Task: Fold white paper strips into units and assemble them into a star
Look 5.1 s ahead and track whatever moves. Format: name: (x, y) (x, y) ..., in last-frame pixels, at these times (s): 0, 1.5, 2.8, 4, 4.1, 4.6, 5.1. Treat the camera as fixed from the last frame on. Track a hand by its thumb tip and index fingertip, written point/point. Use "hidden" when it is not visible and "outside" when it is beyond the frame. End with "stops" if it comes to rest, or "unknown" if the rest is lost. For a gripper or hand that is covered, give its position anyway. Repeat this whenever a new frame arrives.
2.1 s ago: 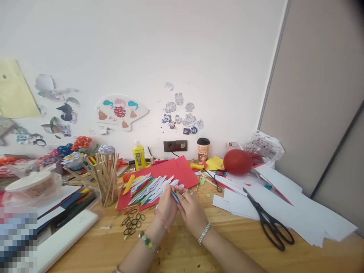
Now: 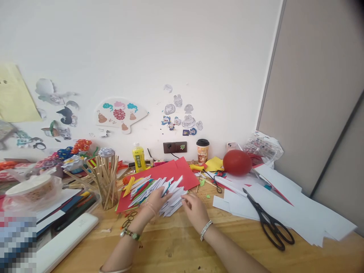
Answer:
cluster of folded white paper units: (188, 202) (183, 196) (190, 206) stops
left hand: (168, 186)/(163, 191) (186, 192)/(182, 198) (190, 196)/(187, 207) (152, 190)/(149, 196) (153, 190)/(150, 195) (180, 200)/(181, 203) (164, 194)/(162, 198)
right hand: (185, 200)/(180, 198) (185, 199)/(184, 203) (187, 192)/(186, 199) (188, 196)/(184, 195) (188, 197)/(183, 197) (190, 188)/(189, 194) (191, 193)/(190, 196)

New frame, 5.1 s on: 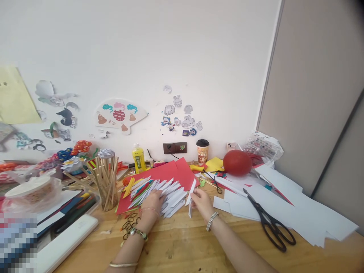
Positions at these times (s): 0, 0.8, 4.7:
folded white paper strip: (191, 191) (182, 193) hidden
left hand: (164, 195)/(163, 199) (178, 191)/(178, 191) (147, 200)/(144, 202)
right hand: (191, 194)/(190, 196) (187, 197)/(181, 193) (185, 197)/(181, 194)

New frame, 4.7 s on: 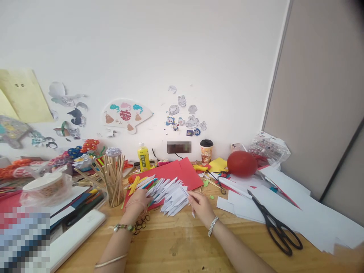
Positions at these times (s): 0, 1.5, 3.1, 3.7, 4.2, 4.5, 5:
folded teal paper strip: hidden hidden hidden (151, 189) (154, 186) (156, 181) (192, 187)
handful of folded white paper strips: hidden hidden hidden hidden (144, 188) (144, 185) (174, 189)

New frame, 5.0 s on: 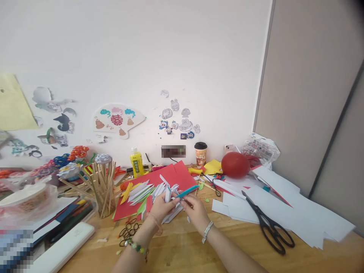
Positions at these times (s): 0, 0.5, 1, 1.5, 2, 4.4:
folded teal paper strip: (187, 192) (187, 193) (181, 192) (178, 194) (178, 195) hidden
left hand: (181, 198)/(176, 201) (179, 202)/(176, 203) (174, 193)/(174, 187) (177, 192)/(170, 179) (179, 193)/(175, 186) (154, 206)/(154, 206)
right hand: (182, 201)/(177, 199) (189, 193)/(189, 192) (188, 195)/(189, 201) (185, 198)/(186, 204) (184, 201)/(180, 205) (183, 209)/(176, 201)

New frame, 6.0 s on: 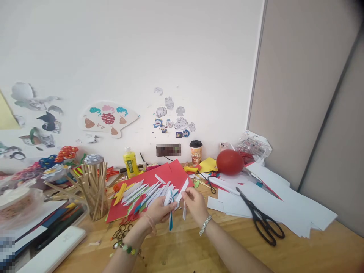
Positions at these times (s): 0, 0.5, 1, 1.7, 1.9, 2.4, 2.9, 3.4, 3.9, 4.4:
cluster of folded white paper units: (185, 210) (184, 212) (183, 216) (182, 217) (182, 216) (183, 212) (181, 216) (178, 216) stops
handful of folded white paper strips: (168, 197) (166, 198) (160, 195) (153, 192) (151, 191) (167, 198) (167, 196) stops
folded white paper strip: hidden hidden hidden hidden hidden (184, 191) (178, 198) (175, 207) hidden hidden
right hand: (183, 192)/(183, 198) (184, 194)/(188, 203) (182, 198)/(184, 207) (183, 203)/(182, 209) (182, 201)/(181, 206) (185, 190)/(190, 201) (180, 198)/(184, 208) (179, 201)/(181, 211) (180, 203)/(180, 210) (177, 207)/(177, 210)

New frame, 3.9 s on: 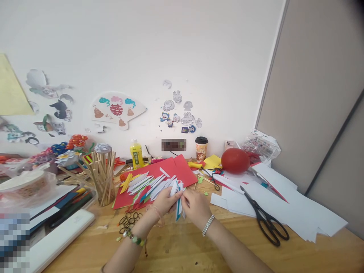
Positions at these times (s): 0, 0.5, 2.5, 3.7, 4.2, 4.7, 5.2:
cluster of folded white paper units: (181, 209) (179, 207) (182, 203) (175, 203) (186, 208) stops
handful of folded white paper strips: (174, 188) (174, 187) hidden (171, 192) (146, 180) (154, 184) (161, 187)
right hand: (184, 197)/(184, 203) (181, 200)/(180, 203) (181, 194)/(179, 201) (176, 200)/(174, 211) (185, 191)/(187, 202) (187, 193)/(187, 200) (184, 193)/(182, 198)

